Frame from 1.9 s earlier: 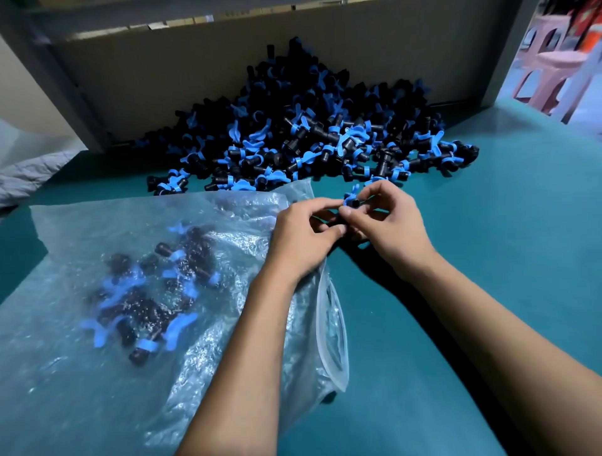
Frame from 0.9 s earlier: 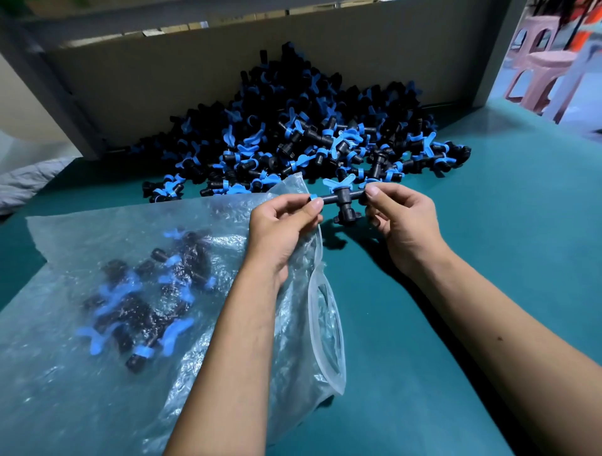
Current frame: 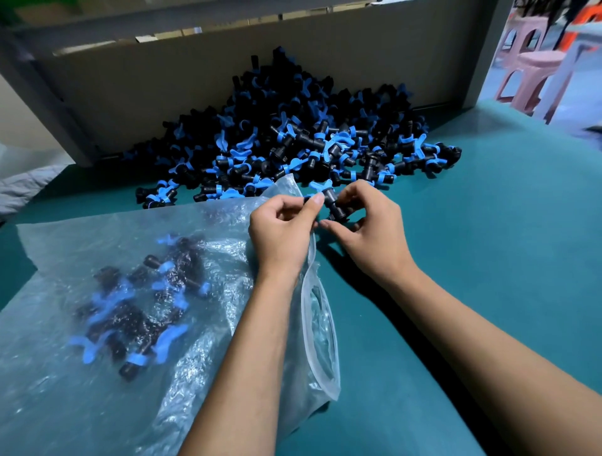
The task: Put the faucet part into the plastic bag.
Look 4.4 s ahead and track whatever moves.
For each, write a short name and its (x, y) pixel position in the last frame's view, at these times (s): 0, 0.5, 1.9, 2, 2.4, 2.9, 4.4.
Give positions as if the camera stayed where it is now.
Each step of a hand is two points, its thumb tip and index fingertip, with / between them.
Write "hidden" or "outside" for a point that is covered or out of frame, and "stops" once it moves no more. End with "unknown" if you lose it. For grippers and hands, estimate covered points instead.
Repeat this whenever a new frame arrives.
translucent plastic zip bag: (162, 324) (162, 322) (137, 338) (138, 335) (154, 331) (159, 329) (161, 325)
black and blue faucet part: (332, 204) (367, 178) hidden hidden hidden hidden hidden
black and blue faucet part: hidden hidden hidden hidden (369, 182) (347, 196) (323, 198)
left hand: (316, 196)/(311, 207) (299, 228)/(297, 205) (278, 167)/(284, 168) (274, 174)/(281, 174) (311, 211)/(307, 211) (308, 211)/(304, 204) (308, 202)/(306, 203)
right hand: (321, 222)/(341, 207) (379, 185)/(372, 190) unknown

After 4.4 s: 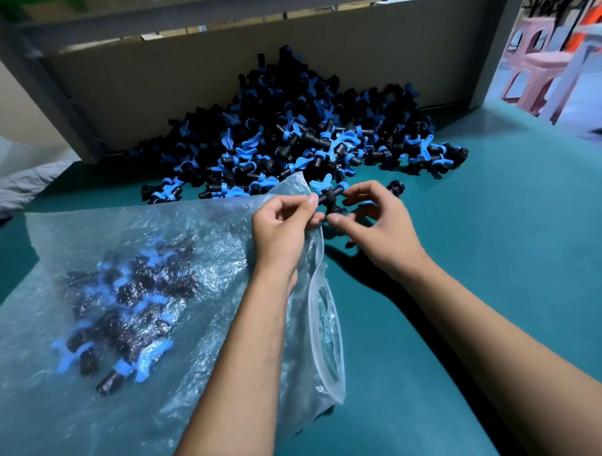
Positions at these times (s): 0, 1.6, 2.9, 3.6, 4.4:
translucent plastic zip bag: (167, 322) (150, 333) (166, 322) stops
black and blue faucet part: (391, 191) (391, 191) (335, 212) (338, 205) (355, 180)
left hand: (314, 201)/(312, 202) (282, 165)/(284, 169) (327, 213)/(317, 208) (315, 210)/(310, 209) (351, 204)/(316, 188)
right hand: (331, 216)/(346, 201) (276, 255)/(292, 249) (347, 216)/(349, 208) (365, 197)/(367, 189) (367, 192)/(367, 195)

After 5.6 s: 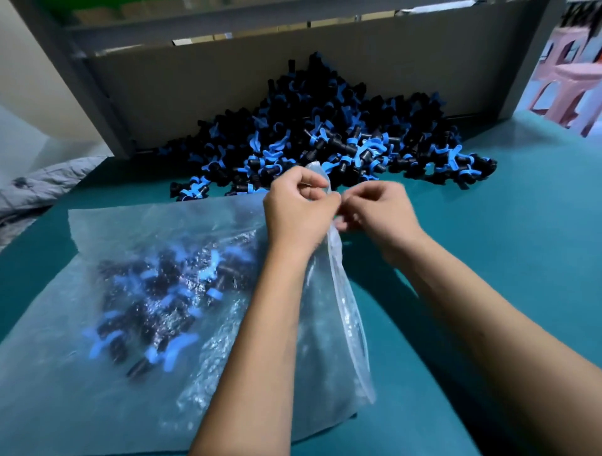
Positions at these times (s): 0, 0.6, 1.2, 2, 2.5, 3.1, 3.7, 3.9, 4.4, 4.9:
translucent plastic zip bag: (183, 322) (197, 313) (192, 316) (192, 316) (192, 316) (192, 316) (192, 316) (192, 317) (190, 313) (186, 319)
black and blue faucet part: (450, 161) (422, 178) (366, 218) (378, 212) (372, 203) (346, 227) (377, 190) (397, 187) (311, 252) hidden
left hand: (332, 195)/(326, 188) (352, 219)/(345, 220) (352, 226)/(350, 218) (348, 221)/(347, 215) (339, 205)/(344, 216) (333, 205)/(331, 226) (321, 194)/(316, 219) (353, 245)/(320, 232) (315, 173)/(310, 184) (345, 185)/(326, 192)
right hand: (346, 204)/(339, 205) (402, 201)/(391, 187) (382, 225)/(374, 211) (387, 204)/(388, 205) (378, 214)/(389, 200) (356, 235)/(356, 228) (391, 199)/(376, 208) (409, 195)/(389, 206) (316, 260)/(313, 245) (378, 201)/(371, 196)

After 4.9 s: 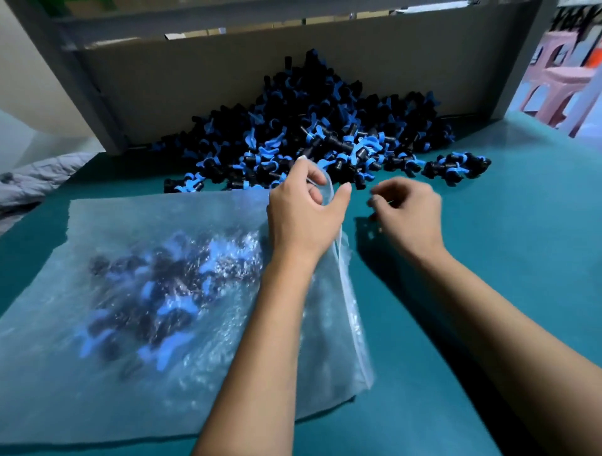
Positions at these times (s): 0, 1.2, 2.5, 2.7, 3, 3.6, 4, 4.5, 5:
translucent plastic zip bag: (183, 315) (195, 312) (195, 312) (195, 312) (198, 312) (184, 318) (185, 320) (202, 305) (195, 310)
black and blue faucet part: (446, 171) (377, 201) (366, 199) (370, 206) (399, 183) hidden hidden hidden hidden
black and blue faucet part: (473, 164) (473, 164) (473, 164) (473, 164) (473, 164) (473, 164) (473, 164) (468, 173) (357, 199)
left hand: (343, 182)/(324, 189) (340, 199)/(331, 211) (351, 208)/(338, 211) (364, 197)/(347, 211) (353, 233)/(336, 208) (321, 165)/(314, 172) (329, 178)/(320, 182) (347, 201)/(338, 211) (343, 201)/(339, 195)
right hand: (375, 198)/(368, 193) (390, 212)/(404, 195) (385, 199)/(393, 200) (358, 224)/(375, 205) (401, 193)/(390, 205) (295, 255)/(316, 266) (356, 211)/(352, 210) (449, 188)/(448, 176) (372, 207)/(373, 206)

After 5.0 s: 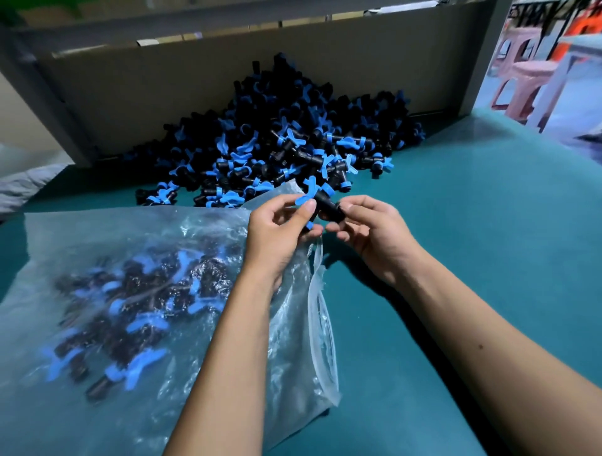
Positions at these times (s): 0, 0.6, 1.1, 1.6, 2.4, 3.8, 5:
black and blue faucet part: (320, 202) (326, 211) (326, 208) (326, 193) (322, 223) hidden hidden
black and blue faucet part: hidden hidden hidden hidden hidden (362, 200) (325, 213)
left hand: (312, 204)/(308, 198) (319, 221)/(310, 209) (307, 215)/(299, 206) (312, 200)/(302, 203) (270, 185)/(269, 190) (304, 203)/(296, 207) (321, 218)/(311, 213)
right hand: (340, 208)/(341, 207) (340, 209)/(342, 201) (349, 205)/(348, 203) (347, 203)/(357, 202) (345, 193)/(335, 219) (345, 216)/(348, 197) (336, 216)/(341, 208)

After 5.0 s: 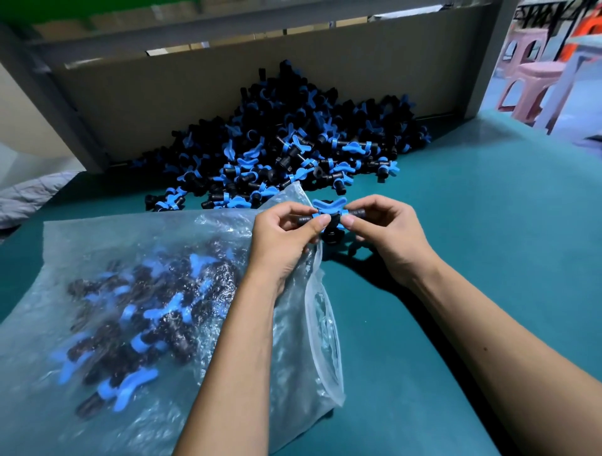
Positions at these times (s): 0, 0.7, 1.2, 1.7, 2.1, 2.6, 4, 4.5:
translucent plastic zip bag: (169, 329) (169, 329) (174, 329) (158, 335) (165, 334) (172, 329) stops
black and blue faucet part: (331, 217) (349, 202) (319, 240) hidden hidden hidden hidden hidden
black and blue faucet part: (323, 212) (323, 212) (323, 212) (323, 212) (330, 225) (352, 223) (339, 208) (378, 181)
left hand: (327, 222)/(317, 217) (342, 192)/(321, 197) (281, 198)/(284, 189) (294, 176)/(296, 171) (294, 216)/(306, 207) (334, 221)/(329, 213) (316, 219)/(311, 213) (343, 232)/(326, 208)
right hand: (342, 220)/(347, 212) (362, 200)/(357, 203) (334, 218)/(333, 235) (268, 247)/(267, 249) (336, 234)/(327, 214) (359, 200)/(346, 210) (362, 197)/(369, 203) (383, 190)/(369, 201)

